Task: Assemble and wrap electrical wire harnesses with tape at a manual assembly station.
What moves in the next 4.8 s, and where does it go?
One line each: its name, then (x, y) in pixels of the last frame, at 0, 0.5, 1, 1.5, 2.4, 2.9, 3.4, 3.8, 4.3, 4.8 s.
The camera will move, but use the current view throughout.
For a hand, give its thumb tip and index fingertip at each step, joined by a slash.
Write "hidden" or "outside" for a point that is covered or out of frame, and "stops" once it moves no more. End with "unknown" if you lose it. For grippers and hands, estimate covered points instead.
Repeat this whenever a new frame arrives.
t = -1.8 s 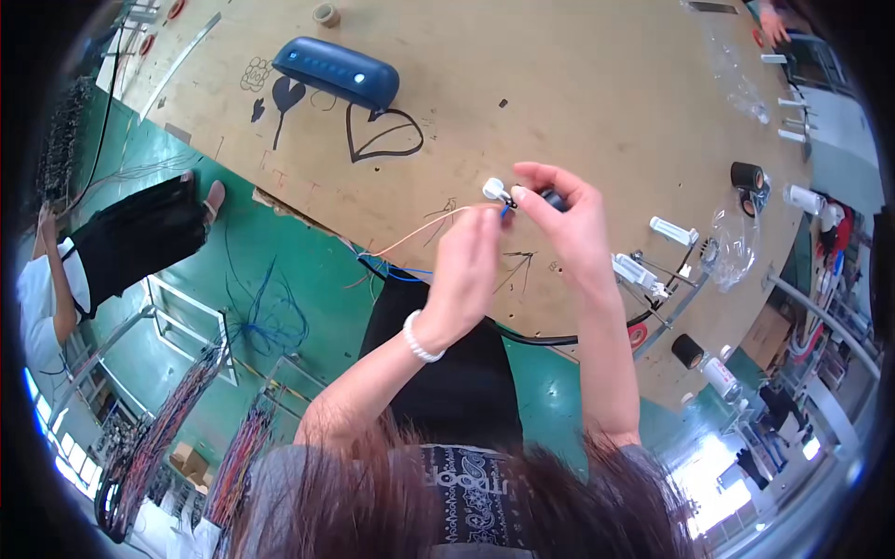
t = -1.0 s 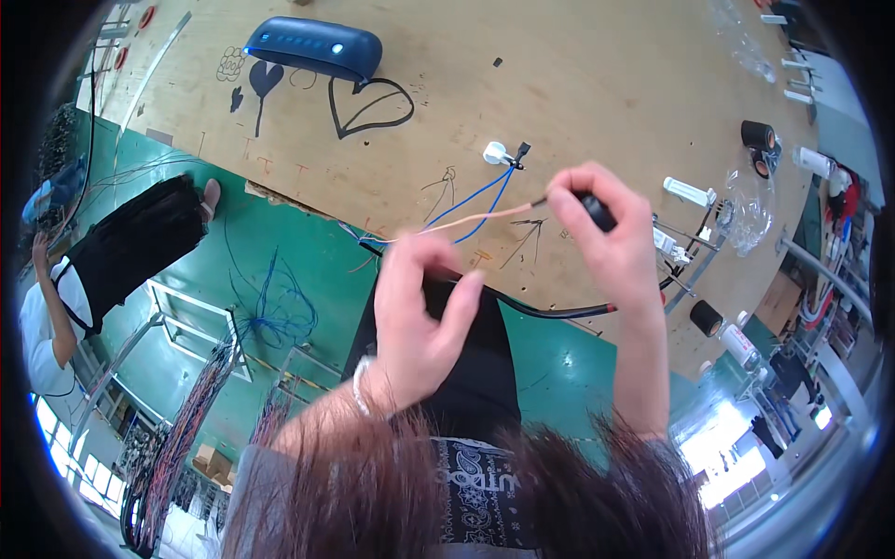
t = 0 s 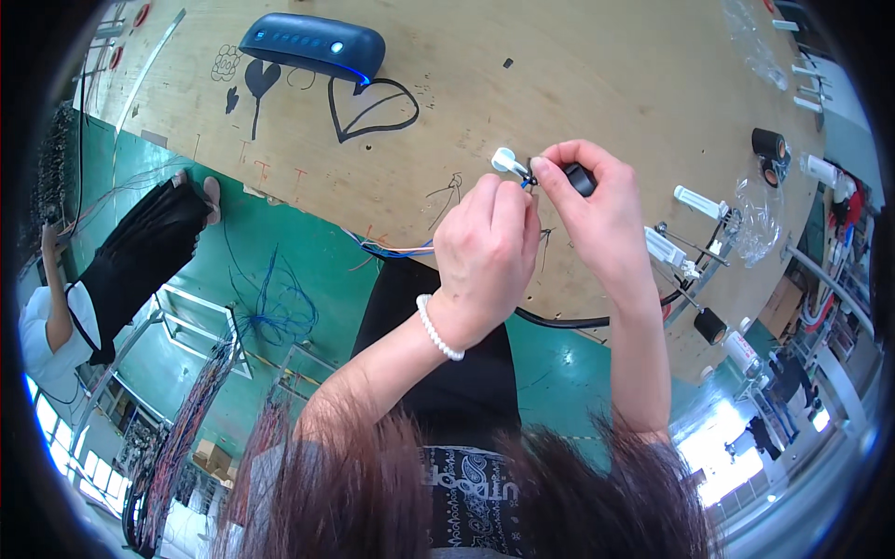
black electrical tape roll: (578, 179) (549, 239) (535, 274) (537, 276) (531, 232) (471, 200) (516, 232) (477, 204) (473, 258) (485, 239)
multicolored wire harness with black wrapping: (413, 252) (497, 211) (492, 213) (500, 209) (497, 221) (499, 223) (495, 223) (484, 248) (499, 220) (488, 253)
left hand: (529, 210)/(518, 216) (513, 217)/(508, 202) (504, 260)/(512, 242) (497, 253)/(502, 246) (488, 233)/(487, 227) (491, 239)/(487, 232) (489, 234)/(484, 228) (477, 261)/(469, 256) (478, 270)/(477, 262) (481, 265)/(483, 261)
right hand: (540, 163)/(547, 166) (551, 235)/(553, 199) (526, 308)/(572, 255) (531, 318)/(556, 254) (539, 249)/(507, 200) (526, 255)/(506, 207) (532, 244)/(500, 229) (502, 210)/(507, 185) (466, 277)/(499, 244) (517, 231)/(484, 222)

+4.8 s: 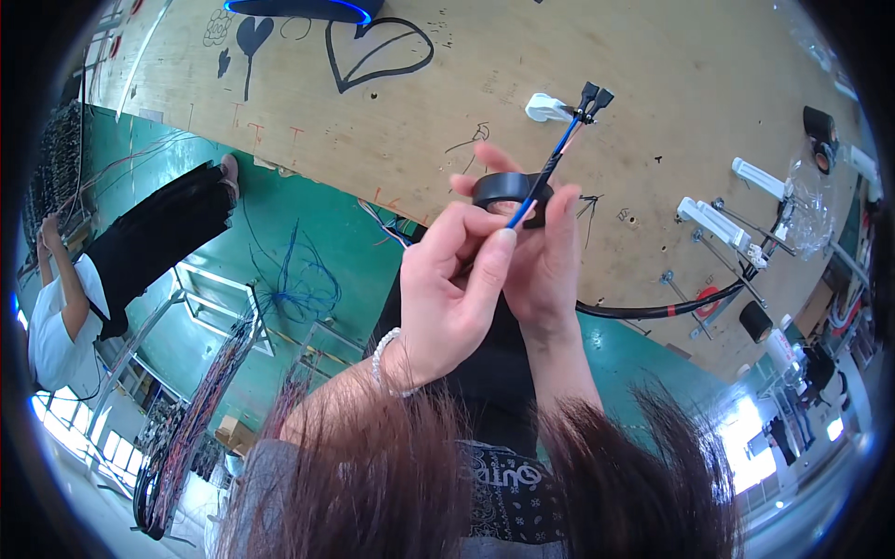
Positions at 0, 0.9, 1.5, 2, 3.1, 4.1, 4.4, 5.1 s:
black electrical tape roll: (512, 198) (518, 209) (506, 234) (462, 214) (488, 304) (465, 259) (447, 318) (437, 348)
multicolored wire harness with black wrapping: (516, 218) (490, 254) (488, 254) (481, 274) (465, 284) (469, 305) (496, 264) (485, 290)
left hand: (508, 233)/(509, 228) (479, 272)/(485, 270) (478, 266)/(480, 261) (469, 293)/(475, 282) (453, 300)/(458, 289) (456, 319)/(467, 320) (456, 339)/(458, 332) (455, 349)/(453, 341)
right hand: (555, 188)/(511, 177) (547, 207)/(498, 197) (524, 239)/(490, 232) (456, 207)/(477, 159) (467, 341)/(488, 285) (482, 257)/(468, 221) (454, 343)/(459, 318) (445, 376)/(457, 344)

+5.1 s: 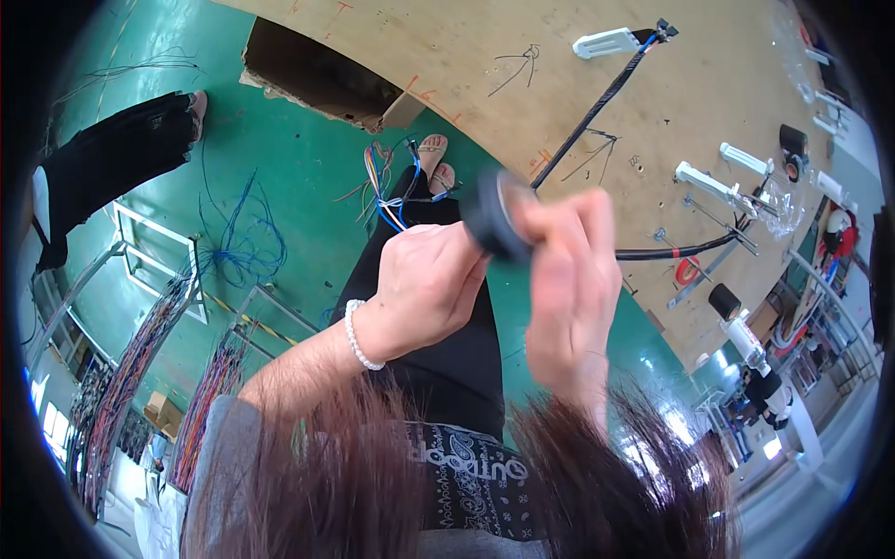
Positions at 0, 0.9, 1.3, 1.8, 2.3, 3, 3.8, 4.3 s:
black electrical tape roll: (502, 215) (482, 196) (504, 243) (467, 205) (486, 274) (439, 271) (449, 223) (407, 263)
multicolored wire harness with black wrapping: (540, 179) (476, 261) (460, 254) (470, 269) (458, 259) (401, 287) (422, 311) (389, 304)
left hand: (489, 250)/(493, 237) (452, 285)/(463, 267) (439, 273)/(453, 260) (448, 297)/(459, 275) (430, 282)/(441, 264) (414, 317)/(421, 306) (410, 329)/(415, 330) (410, 335)/(410, 326)
right hand: (514, 247)/(522, 217) (492, 208)/(507, 178) (502, 240)/(487, 217) (470, 223)/(520, 191) (466, 292)/(470, 267) (416, 304)/(448, 271) (461, 223)/(484, 203) (400, 289)/(428, 271)

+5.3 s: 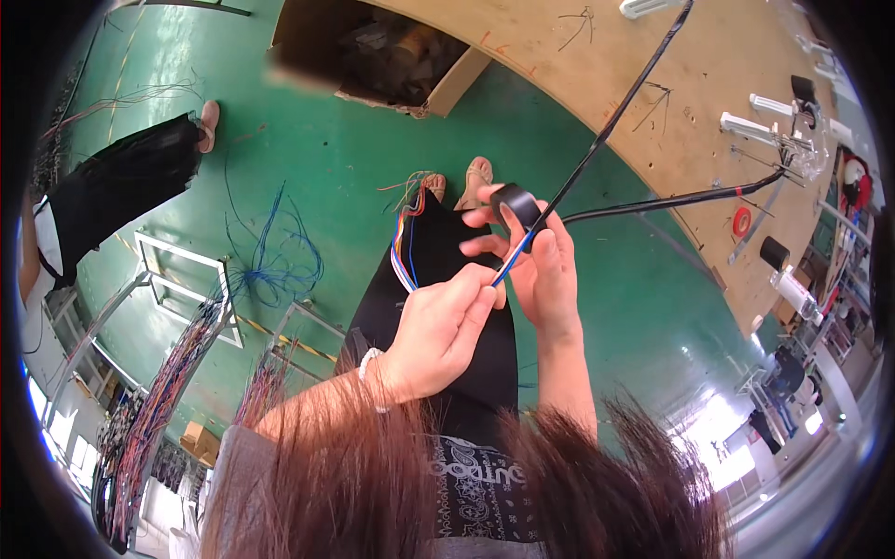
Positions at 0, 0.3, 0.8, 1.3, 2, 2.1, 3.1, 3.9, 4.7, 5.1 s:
black electrical tape roll: (517, 214) (478, 255) (525, 280) (503, 258) (496, 330) (476, 327) (461, 266) (482, 302) (492, 348) (451, 290)
multicolored wire harness with black wrapping: (502, 274) (524, 231) (494, 288) (485, 296) (469, 308) (499, 276) (471, 320) (466, 318) (472, 325) (502, 296)
left hand: (490, 295)/(492, 298) (479, 310)/(477, 302) (478, 314)/(473, 308) (466, 312)/(465, 321) (467, 331)/(467, 326) (469, 337)/(468, 328) (467, 344)/(463, 357) (462, 329)/(466, 346) (463, 339)/(462, 339) (467, 346)/(481, 331)
right hand: (560, 240)/(502, 199) (477, 295)/(497, 265) (537, 301)/(509, 258) (512, 267)/(494, 224) (472, 352)/(482, 291) (454, 351)/(476, 301) (496, 257)/(480, 226) (486, 322)/(480, 299) (472, 363)/(481, 329) (447, 314)/(488, 272)

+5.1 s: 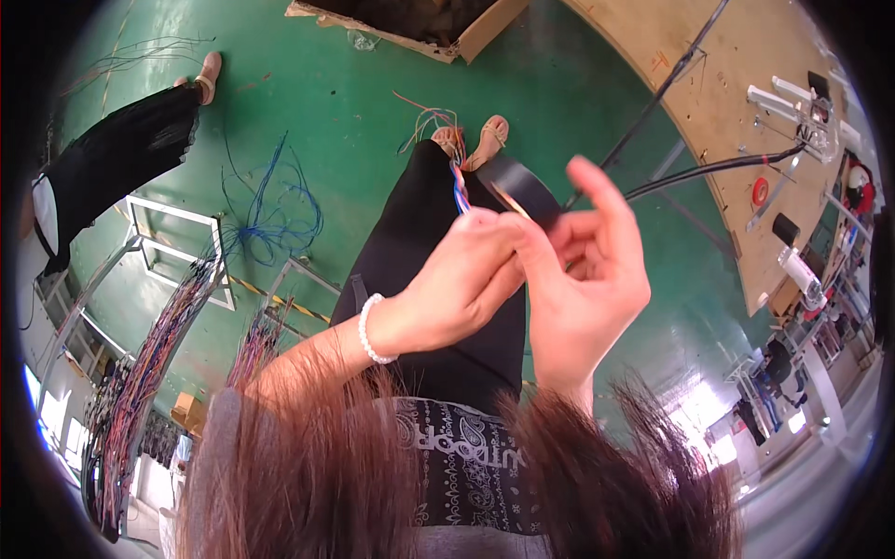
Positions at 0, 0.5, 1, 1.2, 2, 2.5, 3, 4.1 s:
black electrical tape roll: (519, 191) (519, 190) (553, 208) (548, 212) (547, 218) (534, 211) (556, 222) (588, 303)
multicolored wire harness with black wrapping: (562, 212) (533, 224) (560, 234) (571, 237) (569, 245) (559, 232) (573, 235) (567, 253)
left hand: (522, 268)/(537, 251) (531, 243)/(545, 242) (540, 233)/(550, 249) (552, 247)/(556, 252) (553, 250)/(569, 268) (548, 247)/(550, 263) (555, 242)/(552, 279) (550, 272)/(548, 262)
right hand: (514, 220)/(561, 175) (503, 273)/(525, 248) (642, 251)/(629, 229) (632, 167)/(618, 156) (638, 162)/(625, 151) (592, 136)/(592, 125) (600, 250)/(545, 226) (559, 334)/(574, 296)

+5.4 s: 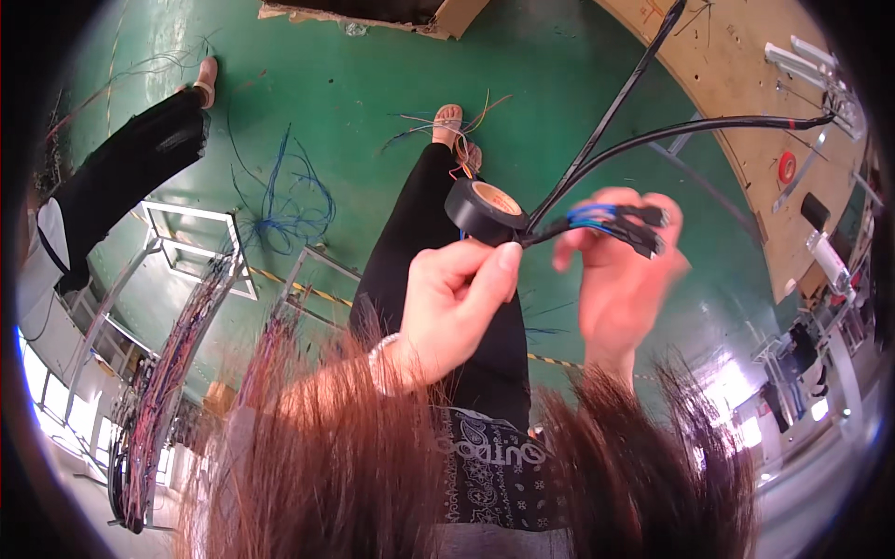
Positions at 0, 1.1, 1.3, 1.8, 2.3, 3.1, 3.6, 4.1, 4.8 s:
black electrical tape roll: (485, 212) (595, 259) (522, 274) (507, 201) (511, 225) (519, 219) (530, 239) (538, 227) (485, 199)
multicolored wire harness with black wrapping: (524, 238) (542, 248) (555, 221) (539, 248) (538, 251) (554, 253) (545, 255) (520, 250) (505, 245)
left hand: (520, 251)/(507, 296) (505, 279)/(484, 278) (493, 285)/(487, 278) (515, 274)/(494, 281) (509, 277)/(494, 282) (536, 283)/(514, 283) (534, 277)/(511, 284) (486, 282)/(519, 288) (487, 276)/(496, 305)
right hand: (628, 230)/(607, 186) (560, 335)/(609, 256) (488, 328)/(538, 257) (543, 292)/(572, 192) (551, 284)/(496, 189) (556, 283)/(604, 221) (544, 231)/(514, 209) (549, 259)/(532, 220) (579, 168)/(562, 144)

